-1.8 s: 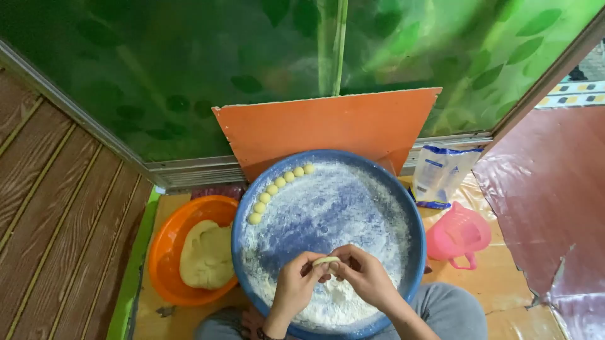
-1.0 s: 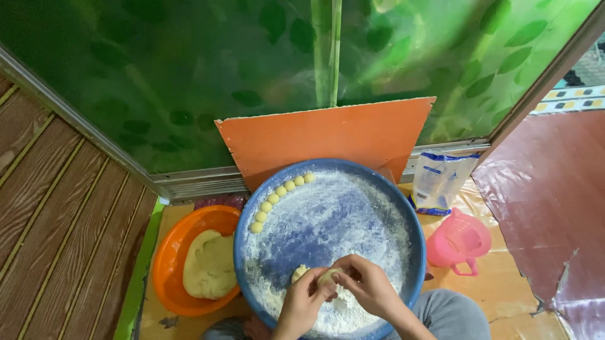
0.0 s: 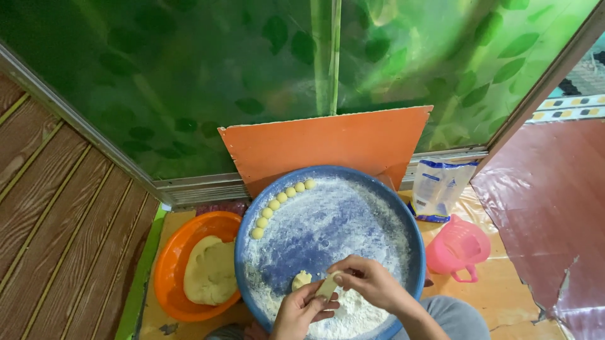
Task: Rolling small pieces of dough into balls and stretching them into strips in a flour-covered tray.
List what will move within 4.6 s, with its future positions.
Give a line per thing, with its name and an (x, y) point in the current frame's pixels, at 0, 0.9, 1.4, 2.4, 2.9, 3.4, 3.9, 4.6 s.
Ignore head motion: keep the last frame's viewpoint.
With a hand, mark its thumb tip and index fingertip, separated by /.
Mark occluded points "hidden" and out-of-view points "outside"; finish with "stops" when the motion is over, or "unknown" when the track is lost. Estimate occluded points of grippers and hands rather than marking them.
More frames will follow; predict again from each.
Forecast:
small piece of dough: (328, 286) (314, 276) (319, 281) (322, 271) (308, 251) (316, 256) (313, 261) (311, 267)
left hand: (322, 299)/(328, 285) (314, 281)/(321, 275) (318, 288)/(318, 285) (318, 279)/(317, 269) (310, 263)/(310, 249) (310, 262)/(306, 242) (315, 268)/(314, 251) (308, 267)/(308, 260)
right hand: (338, 276)/(331, 275) (328, 280)/(325, 263) (326, 287)/(321, 281) (330, 264)/(325, 252) (313, 261)/(311, 251) (319, 262)/(315, 247) (323, 257)/(320, 250) (324, 263)/(317, 259)

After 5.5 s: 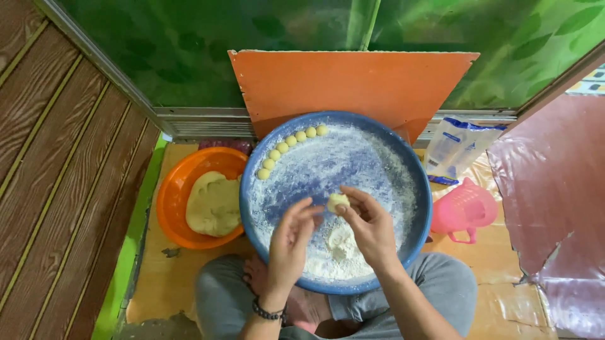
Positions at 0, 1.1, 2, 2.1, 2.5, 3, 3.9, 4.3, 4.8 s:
small piece of dough: (337, 202) (328, 213) (330, 212) (327, 218) (330, 208) (328, 213) (320, 213) (317, 210) (323, 217)
left hand: (313, 224)/(312, 201) (332, 223)/(326, 199) (331, 219)/(325, 202) (331, 226)/(329, 207) (326, 215)/(334, 212) (329, 225)/(328, 206) (313, 217)/(322, 206) (317, 216)/(314, 196) (322, 221)/(325, 220)
right hand: (339, 210)/(342, 188) (340, 219)/(336, 205) (337, 213)/(334, 202) (334, 217)/(334, 206) (334, 210)/(328, 195) (342, 200)/(337, 189) (320, 213)/(318, 197) (322, 214)/(320, 200) (329, 219)/(329, 208)

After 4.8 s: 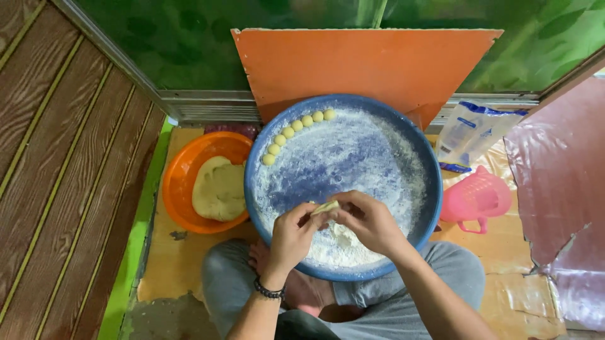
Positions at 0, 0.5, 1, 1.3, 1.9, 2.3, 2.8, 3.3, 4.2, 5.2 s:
small piece of dough: (325, 208) (338, 212) (338, 195) (334, 185) (332, 206) (339, 203) (337, 188) (329, 186) (333, 202) (317, 207)
left hand: (325, 212)/(328, 211) (323, 220)/(328, 211) (317, 199)/(318, 189) (334, 217)/(335, 195) (332, 208)/(333, 197) (333, 212)/(332, 197) (325, 199)/(322, 181) (331, 206)/(319, 174) (332, 210)/(330, 197) (320, 211)/(325, 201)
right hand: (332, 211)/(331, 199) (355, 211)/(349, 204) (357, 194)/(352, 187) (332, 209)/(342, 181) (336, 216)/(339, 200) (351, 199)/(347, 191) (353, 188)/(354, 181) (331, 231)/(330, 193) (347, 201)/(338, 195) (324, 204)/(326, 197)

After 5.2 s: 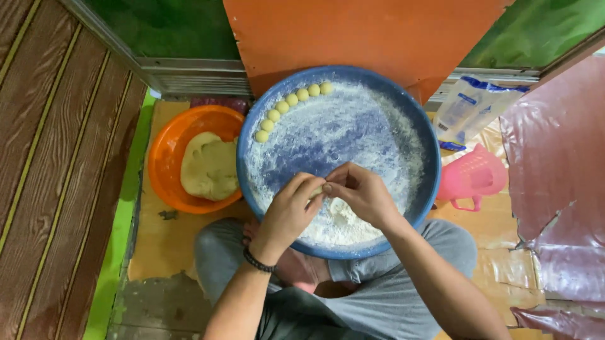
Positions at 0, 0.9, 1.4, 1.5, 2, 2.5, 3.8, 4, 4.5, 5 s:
small piece of dough: (319, 190) (288, 196) hidden hidden hidden hidden (302, 177) (316, 176) (331, 182) (336, 185)
left hand: (323, 194)/(328, 184) (284, 175)/(299, 174) (337, 181)/(357, 156) (342, 180)/(366, 156) (345, 174)/(375, 161) (341, 186)/(379, 181) (296, 185)/(297, 165) (313, 183)/(311, 164) (330, 185)/(331, 171) (343, 190)/(338, 180)
right hand: (326, 186)/(328, 179) (330, 174)/(325, 152) (308, 220)/(304, 165) (308, 218)/(314, 153) (321, 207)/(332, 153) (315, 222)/(320, 175) (327, 176)/(325, 163) (324, 183)/(324, 173) (335, 190)/(338, 178) (349, 189)/(346, 185)

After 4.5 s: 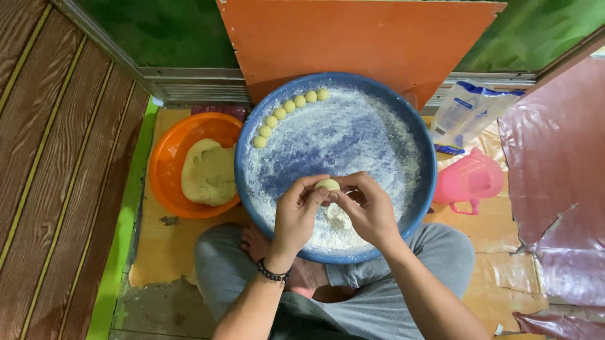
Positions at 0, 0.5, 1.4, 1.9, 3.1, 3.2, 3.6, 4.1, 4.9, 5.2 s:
small piece of dough: (327, 186) (333, 189) (343, 190) (338, 198) (349, 199) (350, 197) (341, 189) (331, 191) (339, 186) (341, 184)
left hand: (326, 188)/(327, 175) (339, 194)/(334, 184) (339, 197)/(339, 183) (337, 204)/(337, 188) (337, 213)/(350, 206) (338, 215)/(351, 205) (330, 207)/(342, 196) (323, 196)/(331, 184) (332, 199)/(336, 197) (333, 202)/(335, 202)
right hand: (331, 194)/(334, 182) (345, 193)/(342, 189) (352, 197)/(347, 182) (352, 196)/(346, 188) (349, 180)/(344, 178) (355, 174)/(348, 173) (344, 174)/(342, 162) (337, 194)/(331, 176) (345, 180)/(341, 175) (351, 171)/(349, 170)

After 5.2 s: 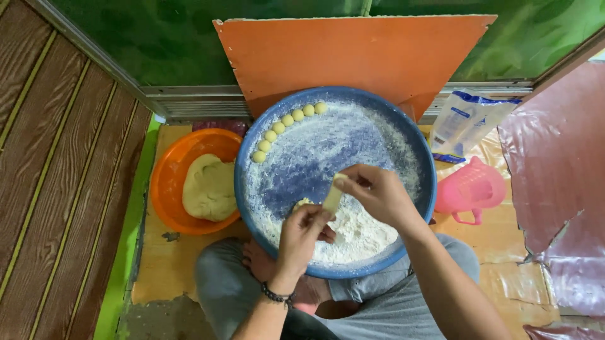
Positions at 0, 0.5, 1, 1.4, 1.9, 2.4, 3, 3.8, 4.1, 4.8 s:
small piece of dough: (334, 195) (334, 191) (328, 199) (329, 201) (333, 199) (336, 194) (328, 206) (327, 197) (322, 182) (276, 224)
left hand: (327, 212)/(329, 213) (325, 209)/(332, 205) (328, 208)/(330, 204) (332, 209)/(331, 208) (330, 214)/(330, 211) (331, 218)/(332, 209) (329, 215)/(326, 206) (313, 208)/(316, 197) (322, 200)/(317, 184) (263, 202)/(275, 187)
right hand: (342, 182)/(341, 180) (338, 176)/(336, 164) (335, 199)/(336, 173) (332, 203)/(330, 188) (338, 192)/(335, 187) (342, 181)/(343, 168) (330, 213)/(327, 193) (345, 192)/(345, 179) (329, 205)/(323, 185) (307, 237)/(303, 220)

